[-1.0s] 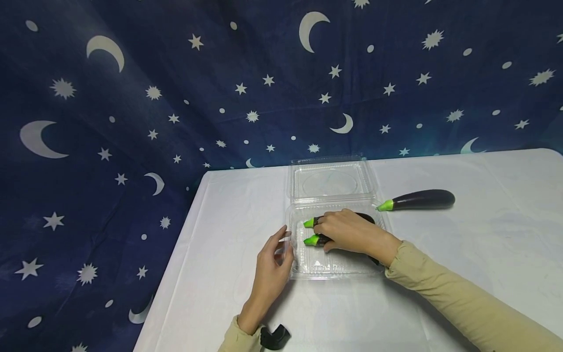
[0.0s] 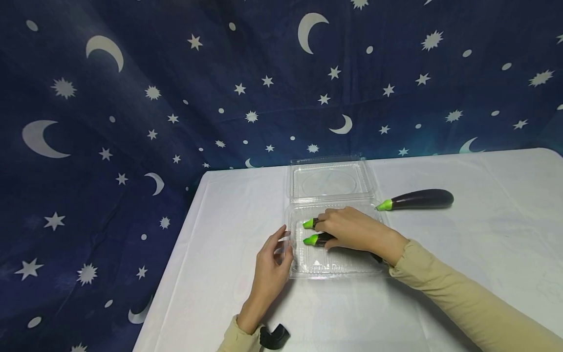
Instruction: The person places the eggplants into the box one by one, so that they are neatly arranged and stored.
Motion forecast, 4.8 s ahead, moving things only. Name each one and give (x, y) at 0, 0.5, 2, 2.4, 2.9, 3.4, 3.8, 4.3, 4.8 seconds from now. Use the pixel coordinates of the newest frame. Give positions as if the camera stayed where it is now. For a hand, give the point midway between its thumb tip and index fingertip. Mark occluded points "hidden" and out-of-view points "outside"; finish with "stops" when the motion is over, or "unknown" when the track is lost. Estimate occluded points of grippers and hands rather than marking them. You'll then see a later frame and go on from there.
right hand: (324, 244) (327, 237) (360, 220) (370, 217) (378, 213) (386, 208) (389, 205) (394, 203) (397, 205)

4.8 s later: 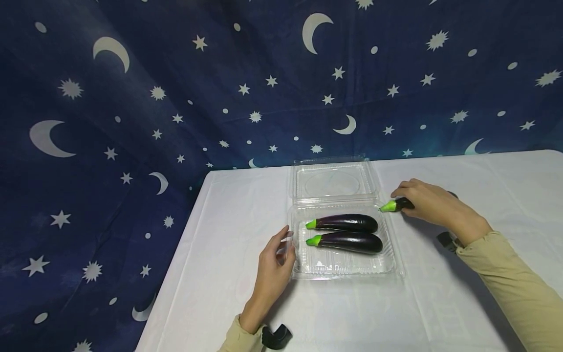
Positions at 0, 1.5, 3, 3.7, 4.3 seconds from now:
purple eggplant with green stem: (421, 201) (420, 200) (420, 196) (409, 198) (398, 205)
right hand: (401, 206) (403, 203) (404, 198) (392, 199) (381, 205)

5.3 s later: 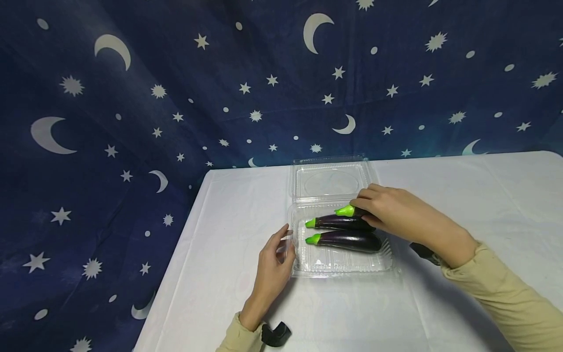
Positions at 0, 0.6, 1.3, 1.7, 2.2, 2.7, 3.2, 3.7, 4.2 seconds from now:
purple eggplant with green stem: (380, 213) (371, 219) (361, 226) (356, 229) (351, 236) (348, 243) (346, 248) (345, 254) (345, 256)
right hand: (362, 214) (352, 219) (342, 225) (337, 229) (331, 235) (327, 243) (324, 249) (322, 254) (325, 257)

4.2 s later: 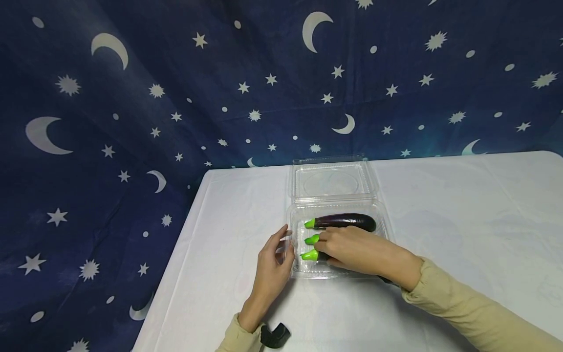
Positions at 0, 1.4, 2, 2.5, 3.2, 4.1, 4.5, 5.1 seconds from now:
left hand: (292, 236) (292, 237) (292, 237) (292, 237) (290, 234) (283, 217) (283, 211) (287, 203)
right hand: (324, 258) (326, 261) (326, 262) (326, 261) (328, 252) (342, 224) (350, 212) (362, 196)

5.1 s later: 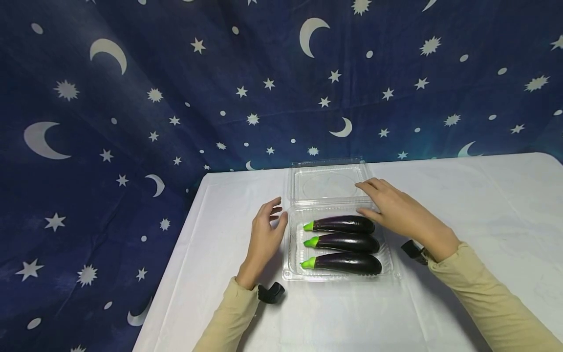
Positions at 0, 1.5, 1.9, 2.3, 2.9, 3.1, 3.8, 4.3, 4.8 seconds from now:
left hand: (285, 206) (287, 195) stops
right hand: (359, 198) (371, 186) (371, 187) (372, 188) (372, 187) (372, 186) (375, 184) (379, 180) (382, 179)

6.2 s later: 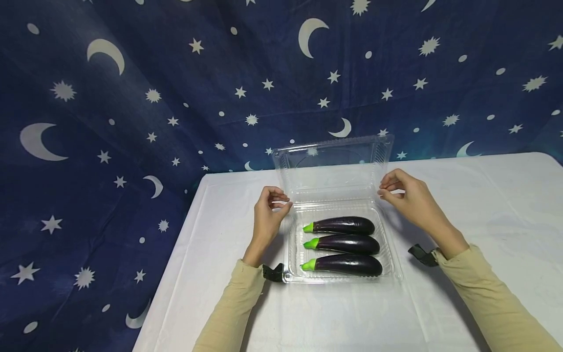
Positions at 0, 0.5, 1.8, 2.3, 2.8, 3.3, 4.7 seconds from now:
clear plastic clamshell box: (336, 213) (338, 218) (340, 234) (340, 238) stops
left hand: (288, 199) (288, 202) (284, 211) (288, 211) (289, 214) stops
right hand: (383, 189) (385, 195) (389, 210) (391, 213) (390, 220) (394, 230) (399, 249)

